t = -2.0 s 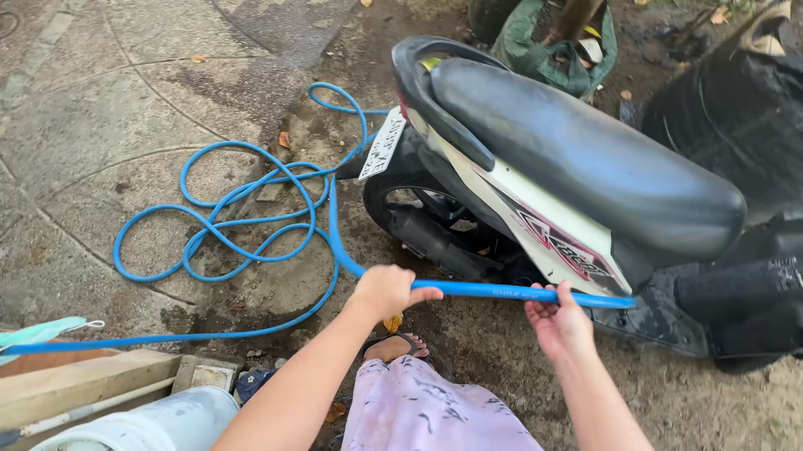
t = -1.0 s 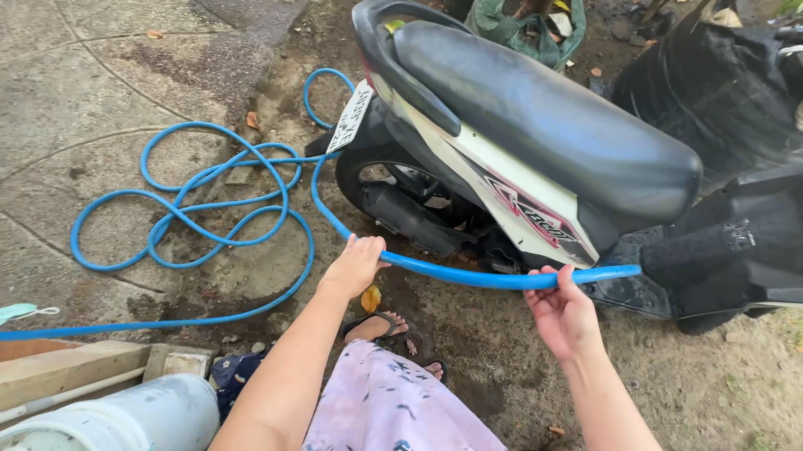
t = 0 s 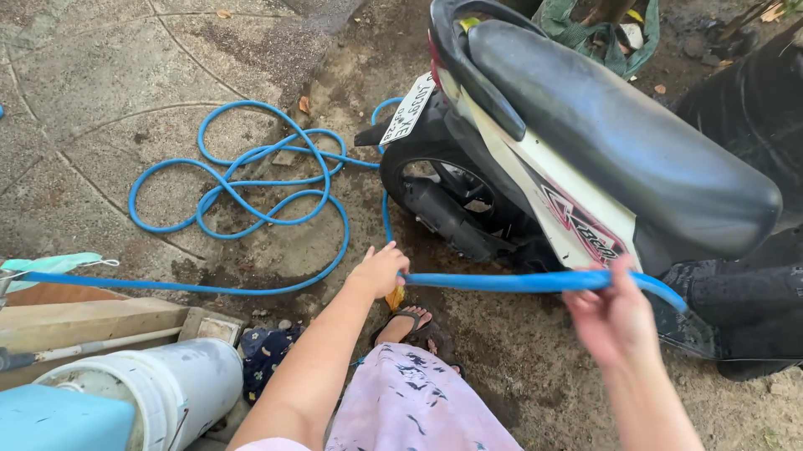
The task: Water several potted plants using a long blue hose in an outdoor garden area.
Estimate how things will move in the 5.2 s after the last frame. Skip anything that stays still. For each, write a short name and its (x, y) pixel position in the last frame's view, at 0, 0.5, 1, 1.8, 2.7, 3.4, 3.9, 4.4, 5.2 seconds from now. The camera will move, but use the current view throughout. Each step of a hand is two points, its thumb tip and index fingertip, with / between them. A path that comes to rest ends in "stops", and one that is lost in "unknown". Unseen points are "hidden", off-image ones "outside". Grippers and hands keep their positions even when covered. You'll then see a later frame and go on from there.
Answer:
long blue garden hose: (464, 282) (517, 298) (488, 335) outside outside outside outside (767, 381) (589, 374)
left hand: (399, 288)/(405, 274) (459, 324)/(448, 315) (588, 428)/(575, 391) (645, 425)/(654, 418) outside outside (774, 389)/(752, 376) (761, 410)/(737, 408) (608, 436)/(589, 441)
right hand: (630, 257)/(595, 270) outside/(770, 354) (728, 403)/(700, 422) outside (771, 411)/(776, 410) outside outside outside/(788, 349) (612, 298)/(608, 306)

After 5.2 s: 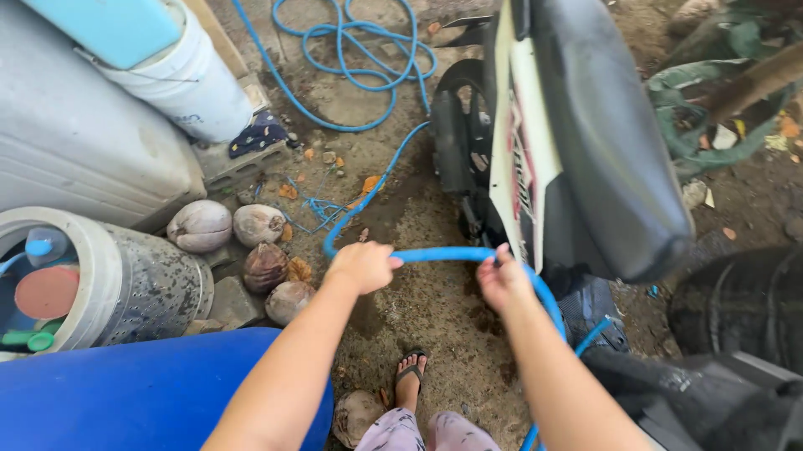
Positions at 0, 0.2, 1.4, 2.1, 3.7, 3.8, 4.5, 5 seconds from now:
long blue garden hose: (433, 254) (464, 219) (399, 134) (361, 127) hidden hidden (342, 93) (402, 91)
left hand: (398, 263)/(386, 267) (437, 225)/(424, 231) (381, 122)/(372, 127) (404, 124)/(400, 128) unknown
right hand: (504, 246)/(497, 253) (539, 212)/(528, 218) (426, 143)/(424, 151) (422, 111)/(426, 110) (336, 92)/(336, 90) (343, 96)/(344, 96) (408, 105)/(409, 125) (435, 152)/(441, 151)

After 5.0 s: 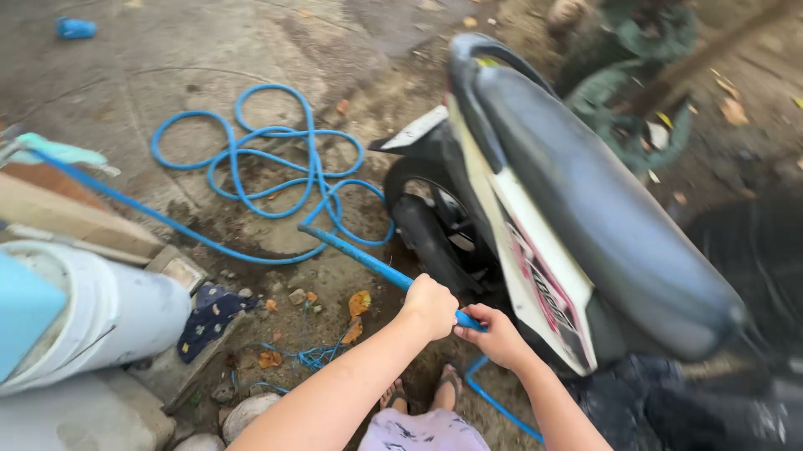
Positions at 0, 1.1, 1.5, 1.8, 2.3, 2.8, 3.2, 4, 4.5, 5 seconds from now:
long blue garden hose: (383, 271) outside outside outside outside outside outside outside outside outside
left hand: (451, 324)/(436, 321) outside outside outside outside outside outside outside outside outside
right hand: (456, 333)/(459, 323) outside outside outside outside outside outside outside outside outside

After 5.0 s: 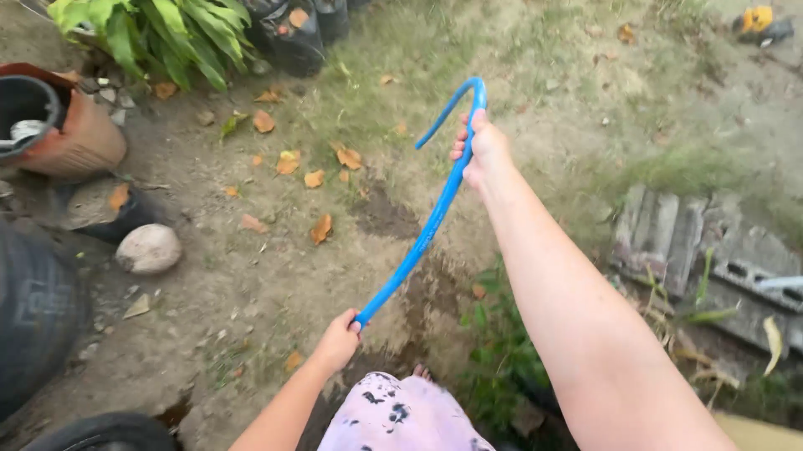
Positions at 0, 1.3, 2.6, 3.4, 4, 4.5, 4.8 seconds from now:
long blue garden hose: (420, 244) (346, 85) (331, 106) (333, 102) (333, 89) (376, 93) (376, 105)
left hand: (360, 332)/(366, 332) (342, 133)/(349, 131) (181, 97)/(200, 88) (261, 66)/(279, 61) (268, 59)/(283, 53) (274, 106)/(294, 91) (277, 149)/(288, 136)
right hand: (481, 114)/(465, 123) outside/(329, 12) (268, 42)/(266, 49) (193, 53)/(205, 71) (260, 40)/(269, 71) (288, 70)/(300, 86) (322, 105)/(336, 107)

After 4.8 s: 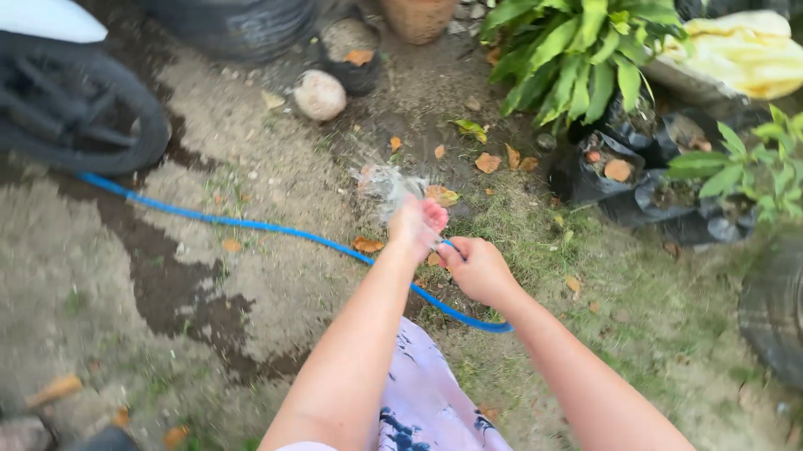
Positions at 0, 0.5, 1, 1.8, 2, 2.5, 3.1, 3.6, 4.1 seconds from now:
long blue garden hose: (458, 316) (361, 312) (185, 296) outside outside outside outside outside outside
left hand: (410, 191)/(429, 200) (257, 255)/(257, 254) (93, 328)/(91, 334) outside outside outside outside outside outside
right hand: (441, 245)/(449, 260) (300, 276)/(321, 280) (28, 313)/(59, 298) outside outside outside outside outside outside

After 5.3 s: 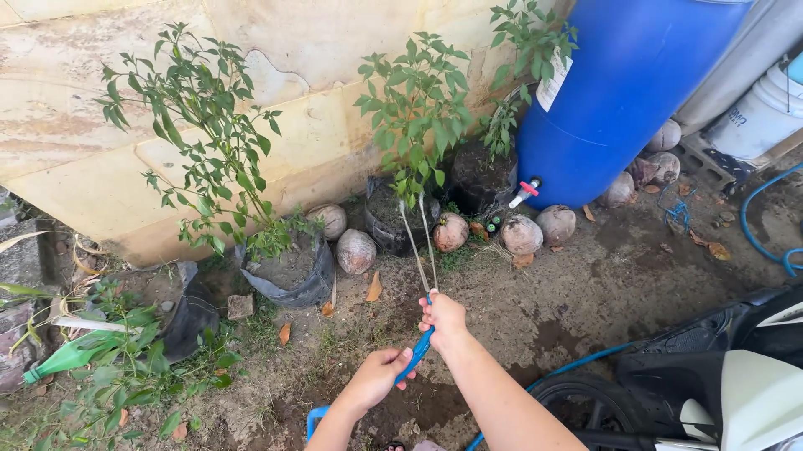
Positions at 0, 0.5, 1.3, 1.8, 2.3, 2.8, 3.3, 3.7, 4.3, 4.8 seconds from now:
long blue garden hose: (420, 348) (454, 338) (468, 338) (467, 321) (460, 327) stops
left hand: (410, 351)/(414, 370) (445, 342)/(445, 358) (460, 340)/(458, 353) (458, 326)/(456, 344) (467, 340)/(458, 337) (474, 341)/(465, 339) (473, 336)/(464, 338) (473, 337)/(466, 338) (473, 341)/(463, 345) (472, 342)/(463, 345)
right hand: (433, 290)/(426, 299) (482, 282)/(473, 290) (496, 280)/(485, 289) (485, 265)/(478, 271) (485, 268)/(477, 275) (491, 270)/(483, 278) stops

